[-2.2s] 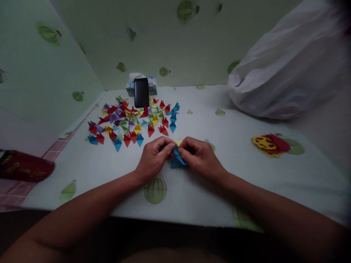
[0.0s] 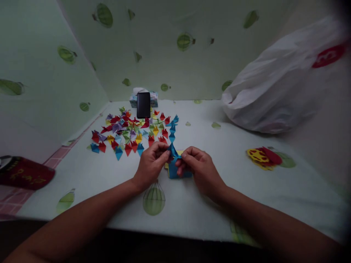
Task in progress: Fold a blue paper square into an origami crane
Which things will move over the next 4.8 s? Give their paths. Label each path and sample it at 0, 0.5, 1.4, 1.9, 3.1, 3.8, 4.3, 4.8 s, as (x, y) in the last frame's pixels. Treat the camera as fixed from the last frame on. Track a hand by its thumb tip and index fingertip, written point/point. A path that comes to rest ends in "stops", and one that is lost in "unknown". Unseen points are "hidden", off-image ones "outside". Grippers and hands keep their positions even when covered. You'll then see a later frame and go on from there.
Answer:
partly folded blue paper crane: (174, 153) (174, 156) (175, 158) (175, 159) (174, 160) (174, 160) (177, 163) (176, 162)
left hand: (172, 152)/(170, 150) (173, 154)/(169, 150) (178, 157)/(172, 154) (177, 157)/(173, 156) (175, 160)/(173, 156) (177, 160)/(176, 159) (181, 163)/(179, 159) (178, 161)/(175, 158)
right hand: (179, 154)/(183, 159) (175, 157)/(178, 159) (174, 157)/(179, 158) (175, 157)/(179, 158) (176, 157)/(178, 159) (175, 160)/(179, 156) (178, 160)/(180, 153) (180, 161)/(182, 166)

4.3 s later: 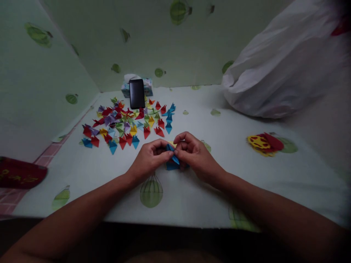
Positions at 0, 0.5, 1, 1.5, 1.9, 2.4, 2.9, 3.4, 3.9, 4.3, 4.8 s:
left hand: (177, 154)/(174, 150) (174, 152)/(171, 149) (173, 150)/(170, 144) (174, 148)/(169, 149) (174, 149)/(169, 149) (172, 149)/(166, 150) (173, 149)/(167, 151) (173, 150)/(168, 151) (173, 149)/(168, 151) (171, 150)/(167, 151) (171, 146)/(168, 141)
right hand: (173, 151)/(176, 144) (176, 152)/(179, 157) (176, 149)/(178, 152) stops

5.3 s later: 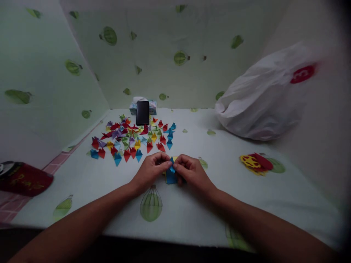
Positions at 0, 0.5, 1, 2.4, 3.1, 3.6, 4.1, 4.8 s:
partly folded blue paper crane: (172, 167) (171, 167) (172, 172) (171, 160) (172, 166) (170, 169) stops
left hand: (174, 163)/(171, 163) (173, 163)/(170, 164) (173, 169)/(171, 168) (168, 158)/(167, 155) (172, 162)/(169, 159) (172, 161)/(169, 163) stops

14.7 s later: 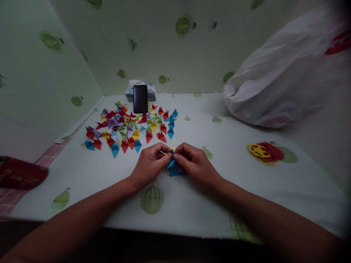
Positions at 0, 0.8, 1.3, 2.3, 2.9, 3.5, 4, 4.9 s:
partly folded blue paper crane: (172, 161) (174, 160) (173, 159) (172, 164) (174, 166) (175, 162) (174, 162) (179, 156)

